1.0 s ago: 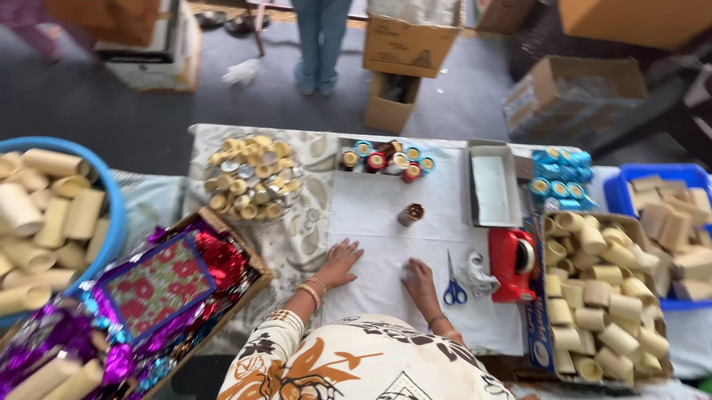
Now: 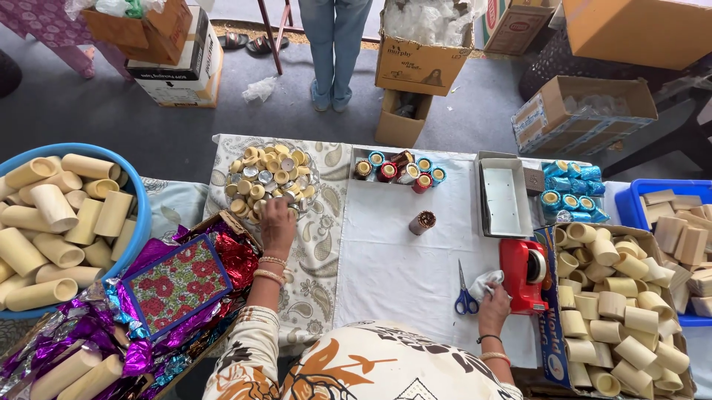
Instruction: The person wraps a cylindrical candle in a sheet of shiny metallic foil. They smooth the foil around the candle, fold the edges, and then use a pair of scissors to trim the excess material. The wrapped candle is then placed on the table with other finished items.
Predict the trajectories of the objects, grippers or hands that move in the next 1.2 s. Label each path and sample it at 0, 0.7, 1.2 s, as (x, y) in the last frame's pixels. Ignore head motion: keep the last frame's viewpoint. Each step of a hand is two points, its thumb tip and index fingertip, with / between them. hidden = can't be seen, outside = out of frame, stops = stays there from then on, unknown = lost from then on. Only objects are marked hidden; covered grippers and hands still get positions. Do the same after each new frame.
crumpled white cloth: (485, 284) (433, 275) (418, 274)
small round cream cap: hidden (364, 245) (401, 263)
left hand: (290, 212)/(284, 203) (373, 253)/(367, 241) (403, 272)/(400, 247)
right hand: (488, 293)/(490, 283) (436, 273)/(443, 271) (424, 271)/(426, 260)

